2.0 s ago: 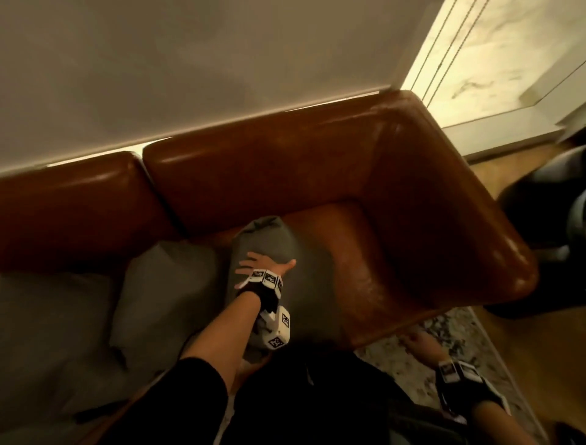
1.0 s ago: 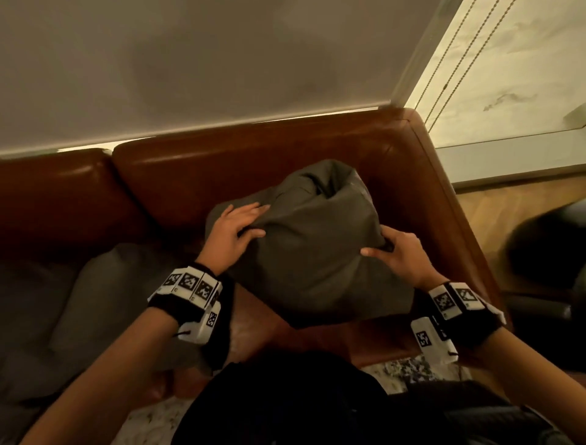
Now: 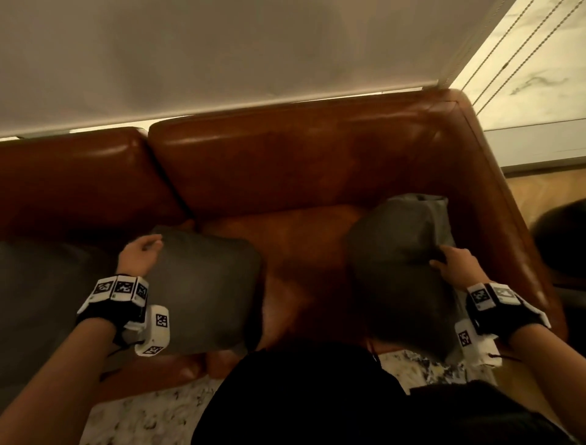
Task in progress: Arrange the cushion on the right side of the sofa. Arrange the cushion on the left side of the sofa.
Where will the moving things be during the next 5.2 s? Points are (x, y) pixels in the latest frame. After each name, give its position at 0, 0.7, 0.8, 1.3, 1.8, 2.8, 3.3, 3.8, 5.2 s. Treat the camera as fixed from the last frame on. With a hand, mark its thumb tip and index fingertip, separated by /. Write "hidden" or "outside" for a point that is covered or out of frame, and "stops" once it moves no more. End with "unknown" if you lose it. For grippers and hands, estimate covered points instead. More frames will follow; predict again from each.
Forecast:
grey cushion: (403, 271) (351, 260) (352, 258) (352, 258) (352, 258) (352, 258) (352, 258) hidden hidden
grey cushion: (192, 289) (181, 286) (185, 285) (209, 283) (267, 216) (285, 221) (317, 220) (337, 219) (337, 219)
grey cushion: (41, 298) (41, 298) (41, 298) (41, 298) (41, 298) (41, 298) (41, 298) (41, 298) (21, 261)
left hand: (160, 243)/(161, 239) (176, 229)/(154, 233) (184, 228)/(155, 235) (203, 247)/(199, 258) (212, 226)/(216, 225) (213, 281)/(212, 272) unknown
right hand: (432, 262)/(437, 250) (390, 267)/(406, 256) (364, 257)/(373, 242) (284, 241)/(289, 231) (323, 183)/(326, 182) (342, 202)/(343, 201) unknown

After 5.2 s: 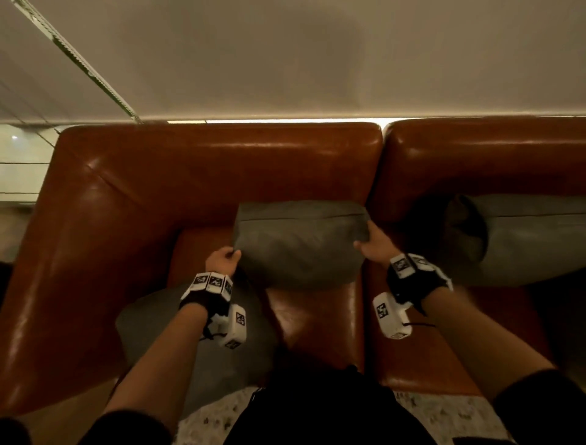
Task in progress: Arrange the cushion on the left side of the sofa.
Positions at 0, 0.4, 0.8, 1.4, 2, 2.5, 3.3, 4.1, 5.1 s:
grey cushion: (300, 244) (298, 231) (298, 232) (300, 252) stops
grey cushion: (201, 349) (201, 349) (201, 349) (179, 340) (141, 385) (79, 318) (110, 312) (127, 308) (16, 336)
left hand: (236, 250)/(231, 251) (235, 227)/(224, 218) (222, 361)/(221, 338) outside (68, 376)/(77, 387) (53, 363)/(77, 380) (105, 381)/(108, 372) (119, 387)/(121, 384) (26, 397)/(57, 392)
right hand: (354, 241)/(359, 221) (355, 216)/(360, 205) (339, 212)/(342, 189) (209, 280)/(232, 263) (158, 354)/(156, 355) (146, 241)/(152, 234) (123, 235)/(140, 240) (156, 223)/(157, 223) (63, 226)/(65, 245)

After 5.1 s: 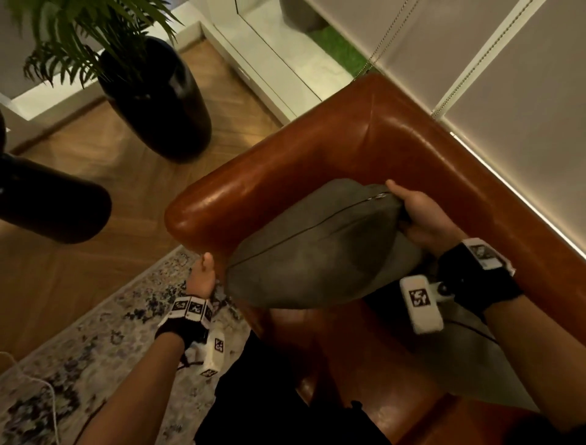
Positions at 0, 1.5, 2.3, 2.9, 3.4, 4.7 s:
grey cushion: (320, 248) (321, 249) (286, 261) (322, 264) (338, 235) (306, 275)
left hand: (210, 247)/(213, 255) (239, 253)/(225, 276) (173, 253)/(184, 267) (268, 288)/(245, 285) (287, 232)/(286, 230) (248, 257)/(244, 264)
right hand: (385, 180)/(367, 192) (414, 186)/(416, 194) (369, 200)/(359, 191) (401, 224)/(406, 220) (314, 252)/(316, 227) (358, 250)/(361, 260)

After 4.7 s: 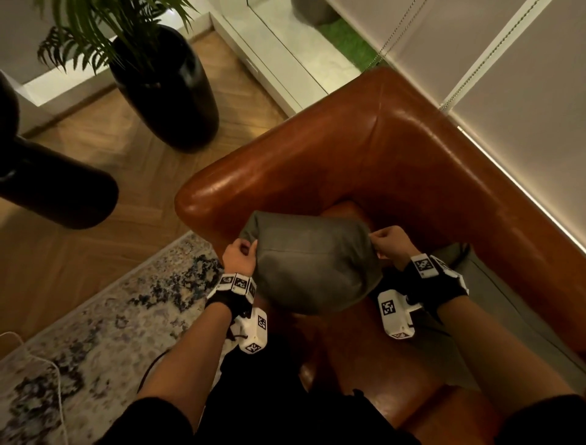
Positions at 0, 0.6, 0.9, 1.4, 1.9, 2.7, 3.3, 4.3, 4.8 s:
grey cushion: (311, 261) (311, 270) (303, 266) (309, 270) (302, 261) (296, 263) (307, 279) (337, 221) (315, 222)
left hand: (255, 241)/(251, 248) (222, 233)/(240, 245) (224, 243)/(227, 251) (238, 252)/(235, 253) (234, 252)/(226, 256) (221, 254)/(215, 264) (206, 267)/(216, 280) (264, 246)/(277, 266) (238, 221)/(227, 231)
right hand: (363, 237)/(366, 247) (386, 233)/(384, 255) (375, 237)/(379, 257) (380, 253)/(392, 237) (371, 246)/(385, 236) (358, 243)/(376, 246) (394, 245)/(391, 251) (270, 277)/(270, 267) (335, 254)/(332, 217)

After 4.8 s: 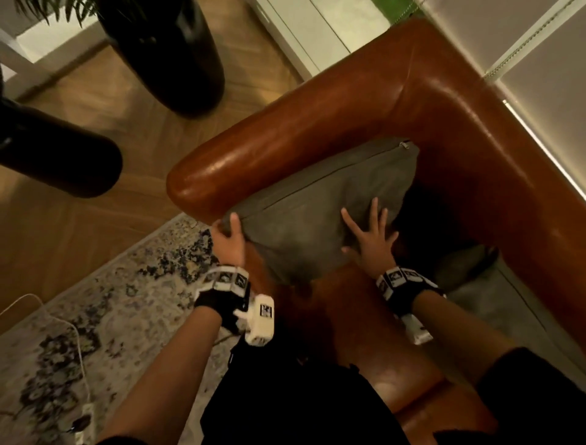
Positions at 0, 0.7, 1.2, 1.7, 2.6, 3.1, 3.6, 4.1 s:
grey cushion: (322, 213) (326, 190) (330, 202) (333, 216) (331, 213) (329, 217) (325, 210) (322, 213)
left hand: (235, 211)/(226, 219) (277, 213)/(254, 178) (309, 205)/(296, 178) (315, 256)/(304, 225) (221, 230)/(229, 235) (225, 232)/(237, 255) (224, 224)/(242, 249) (231, 220)/(241, 241)
right hand: (343, 249)/(342, 208) (345, 239)/(309, 242) (342, 222)/(328, 181) (350, 209)/(333, 187) (426, 130)/(425, 149) (417, 137)/(423, 168) (360, 153)/(370, 136) (389, 172)/(391, 156)

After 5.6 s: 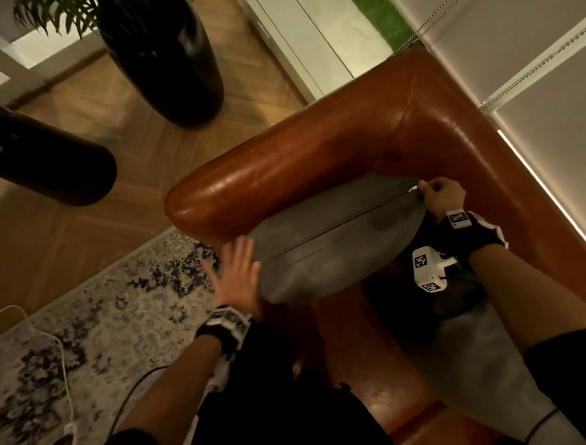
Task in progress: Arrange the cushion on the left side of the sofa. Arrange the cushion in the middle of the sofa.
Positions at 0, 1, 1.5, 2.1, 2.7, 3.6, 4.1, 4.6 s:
grey cushion: (485, 362) (485, 362) (485, 362) (485, 362) (507, 396) outside outside outside
grey cushion: (334, 240) (326, 238) (325, 230) (328, 238) stops
left hand: (252, 267)/(247, 243) (234, 273)/(237, 284) (239, 241)/(245, 255) (364, 236)/(367, 231) (442, 302)/(447, 316) (453, 339)/(462, 353) (463, 319)/(447, 305) (475, 415)/(468, 384)
right hand: (421, 180)/(424, 189) (417, 176)/(419, 191) (415, 163)/(418, 181) (539, 281)/(550, 270) outside outside outside outside/(496, 432)

